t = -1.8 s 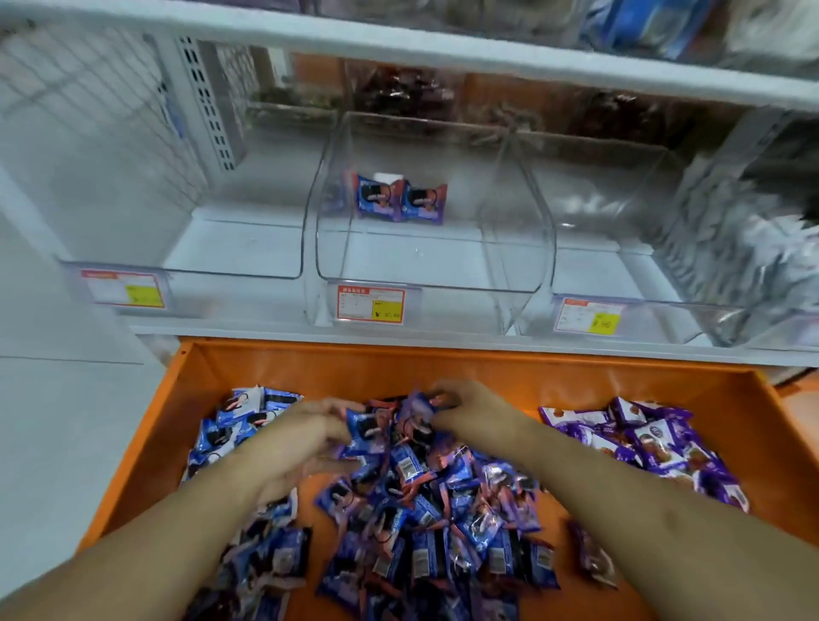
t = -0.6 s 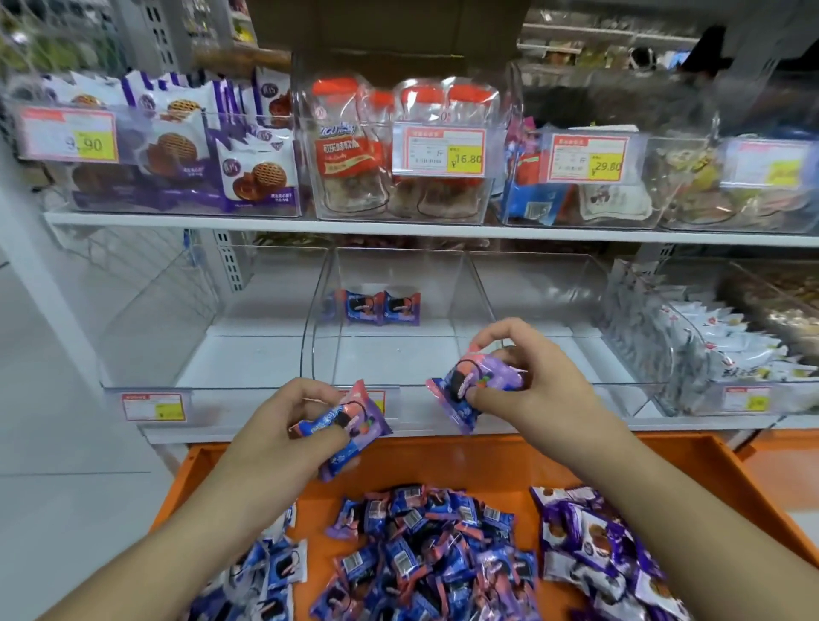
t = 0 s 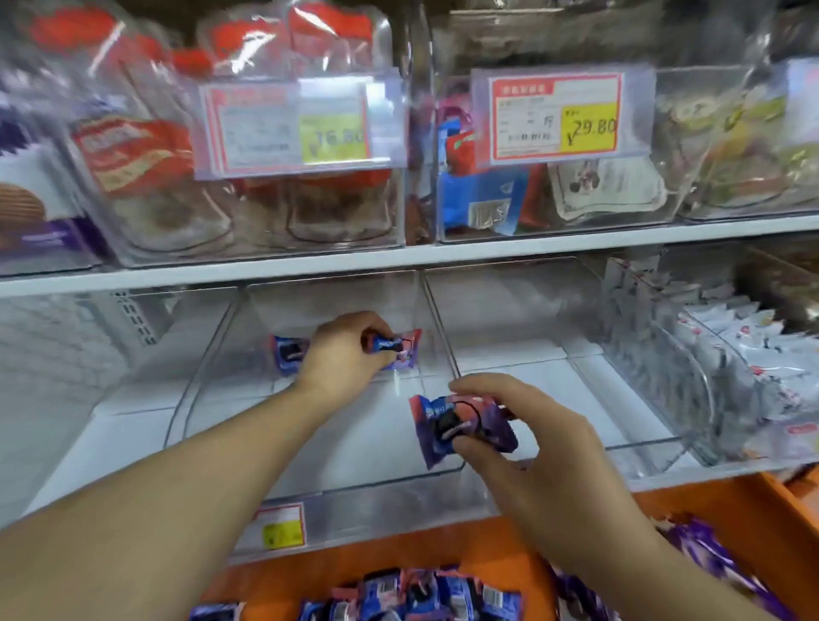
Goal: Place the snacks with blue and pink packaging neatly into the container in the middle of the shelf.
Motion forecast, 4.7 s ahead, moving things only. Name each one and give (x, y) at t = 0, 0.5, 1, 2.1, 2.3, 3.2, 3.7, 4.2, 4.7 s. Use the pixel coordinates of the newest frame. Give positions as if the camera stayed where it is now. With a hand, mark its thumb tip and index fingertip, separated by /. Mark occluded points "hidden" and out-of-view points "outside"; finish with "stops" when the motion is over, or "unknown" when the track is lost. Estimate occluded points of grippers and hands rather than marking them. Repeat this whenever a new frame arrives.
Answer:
blue and pink snack packet: (462, 425) (459, 422) (439, 404) (391, 350) stops
blue and pink snack packet: hidden hidden hidden hidden hidden hidden hidden outside (326, 476)
blue and pink snack packet: hidden hidden hidden hidden hidden hidden hidden outside (154, 519)
left hand: (391, 356)/(389, 341) (393, 341)/(385, 326) (417, 401)/(420, 368) (384, 361)/(378, 338) (373, 380)/(378, 360) outside outside outside (147, 541)/(141, 502)
right hand: (458, 445)/(455, 391) (451, 446)/(451, 397) (431, 422)/(438, 370) (454, 449)/(451, 369) (457, 458)/(450, 372) outside outside outside (303, 508)/(293, 466)

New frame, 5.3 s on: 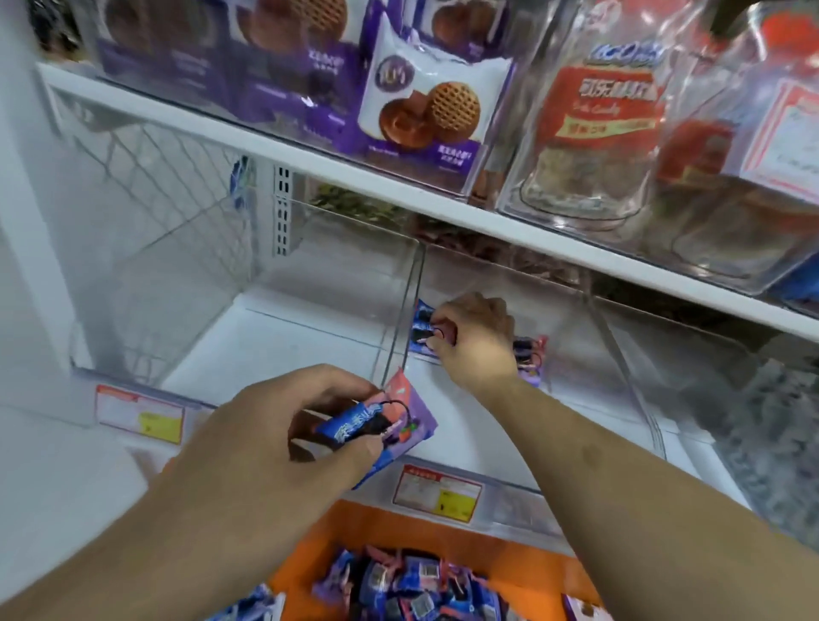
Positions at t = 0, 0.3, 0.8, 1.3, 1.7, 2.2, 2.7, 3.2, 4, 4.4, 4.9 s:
blue and pink snack packet: (380, 426) (383, 422) (447, 440) (476, 347) (473, 344) (483, 356) stops
blue and pink snack packet: hidden hidden hidden hidden hidden hidden hidden (342, 599) outside (526, 585) (506, 589)
blue and pink snack packet: hidden hidden hidden hidden hidden hidden hidden (474, 610) outside (620, 566) (646, 616)
left hand: (378, 435)/(384, 394) (379, 434)/(373, 390) (453, 441)/(446, 379) (407, 469)/(425, 366) (402, 454)/(416, 361) (452, 557)/(474, 489) outside/(376, 566) (350, 614)/(352, 577) outside outside/(487, 515) (510, 590)/(498, 525)
right hand: (436, 341)/(439, 327) (438, 343)/(441, 311) (461, 456)/(459, 414) (490, 359)/(488, 348) (487, 361)/(488, 339) (528, 507)/(524, 460) outside/(462, 569) outside/(466, 594) outside outside/(666, 516) outside/(668, 570)

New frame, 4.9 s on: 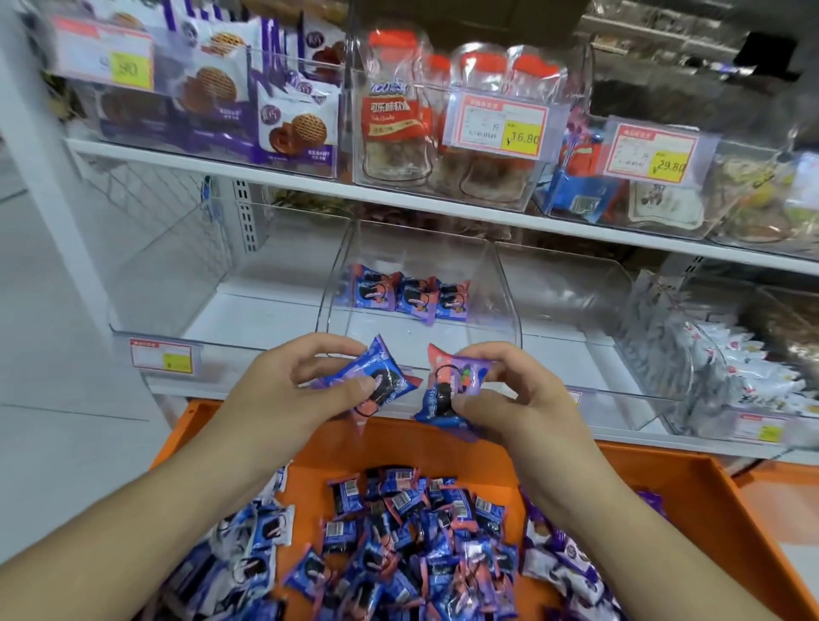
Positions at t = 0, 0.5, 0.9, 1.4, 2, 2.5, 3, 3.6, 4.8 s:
blue and pink snack packet: (369, 380) (358, 394) (371, 387) (447, 300) (454, 306) stops
blue and pink snack packet: (450, 388) (446, 396) (462, 379) (505, 350) (506, 358) (472, 334) (456, 327) stops
left hand: (374, 384)/(368, 356) (364, 401)/(362, 359) (371, 396)/(373, 345) (448, 311)/(444, 295) (459, 316)/(458, 295) (464, 338)/(469, 312) (454, 324)/(456, 309) (459, 326)/(465, 300) (364, 607)/(368, 554)
right hand: (454, 406)/(457, 361) (447, 412)/(444, 374) (456, 389)/(464, 353) (510, 350)/(519, 327) (513, 354)/(526, 329) (492, 342)/(507, 299) (510, 360)/(517, 304) (513, 366)/(522, 309) (463, 601)/(450, 570)

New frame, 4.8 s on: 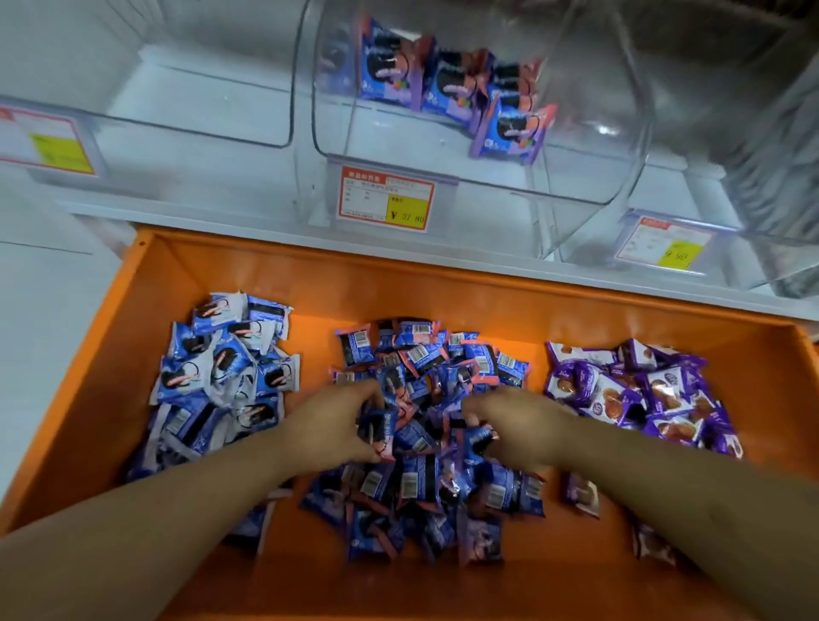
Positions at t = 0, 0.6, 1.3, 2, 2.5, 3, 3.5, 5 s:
blue and pink snack packet: (376, 429) (367, 257) (488, 104) (506, 145) stops
blue and pink snack packet: (476, 439) (513, 298) (647, 129) (650, 151) (607, 129) (504, 156) (506, 167) (508, 166)
left hand: (380, 458)/(383, 408) (378, 304)/(392, 261) (523, 111)/(522, 46) (506, 146)/(523, 118) (650, 127)/(691, 43) (514, 163)/(522, 128) (523, 170)/(527, 135) (386, 373)/(375, 346)
right hand: (486, 455)/(473, 426) (550, 336)/(561, 292) (689, 129)/(735, 79) (690, 152)/(732, 114) (644, 131)/(692, 65) (643, 163)/(686, 61) (641, 172)/(682, 68) (453, 386)/(458, 363)

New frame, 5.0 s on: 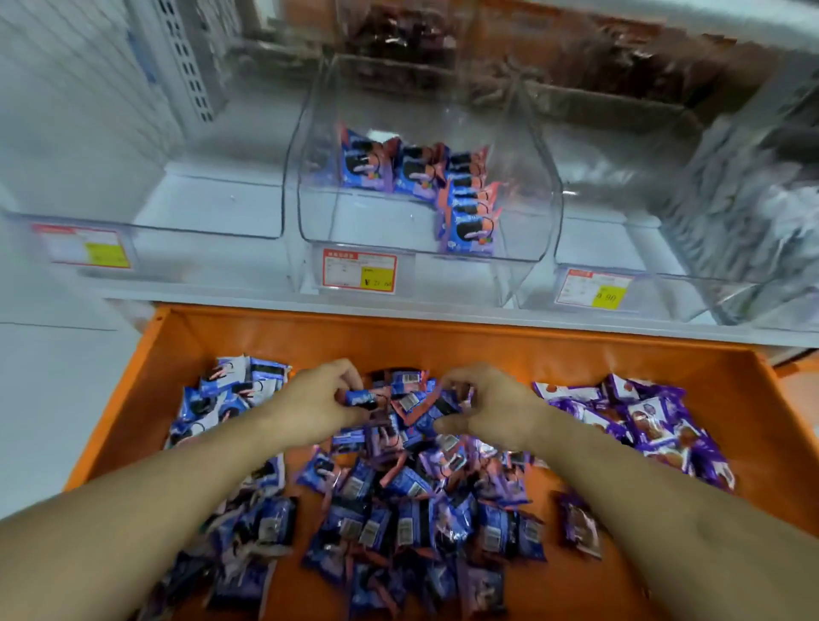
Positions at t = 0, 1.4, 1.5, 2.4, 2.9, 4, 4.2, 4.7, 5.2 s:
blue and pink snack packet: (362, 398) (402, 246) (434, 206) (477, 245) (471, 242) stops
blue and pink snack packet: (433, 405) (589, 207) (596, 199) (576, 206) (451, 184) (416, 187) stops
left hand: (374, 418)/(363, 394) (410, 251)/(421, 210) (445, 212)/(452, 174) (476, 221)/(477, 205) (463, 190)/(466, 151) (418, 198)/(424, 169) (445, 171)/(453, 144) (378, 429)/(381, 409) (356, 448)/(353, 416)
right hand: (434, 425)/(438, 404) (591, 208)/(614, 139) (597, 193)/(633, 94) (595, 197)/(619, 147) (537, 201)/(562, 116) (549, 232)/(563, 149) (557, 228)/(565, 153) (458, 452)/(433, 419) (465, 462)/(439, 430)

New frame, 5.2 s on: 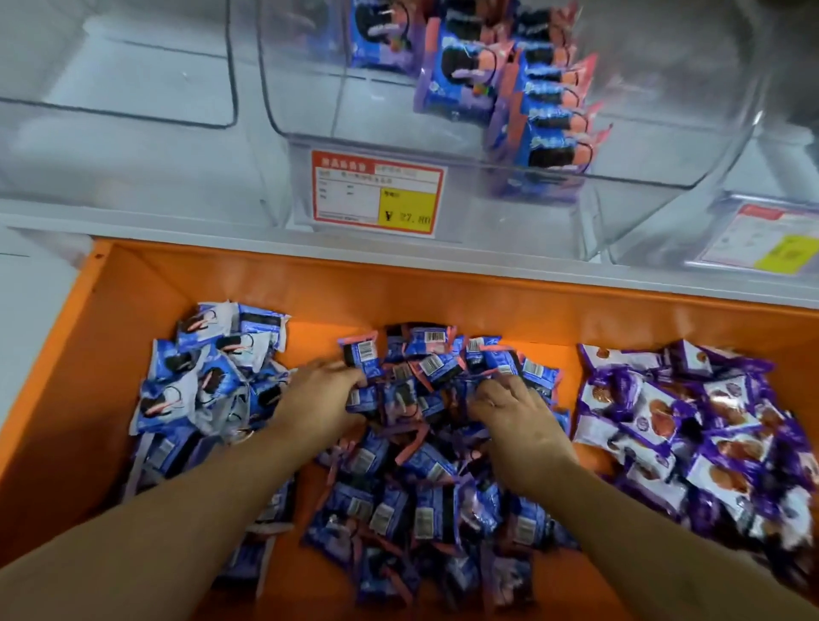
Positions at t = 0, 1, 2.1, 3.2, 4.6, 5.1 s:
blue and pink snack packet: hidden (676, 233) (517, 30) hidden (468, 52) (468, 52)
blue and pink snack packet: (361, 399) (401, 226) (297, 123) (337, 82) (462, 88) (462, 88)
left hand: (369, 419)/(366, 380) (376, 294)/(434, 205) (194, 53)/outside outside (358, 319)/(390, 214) (367, 379)/(383, 326)

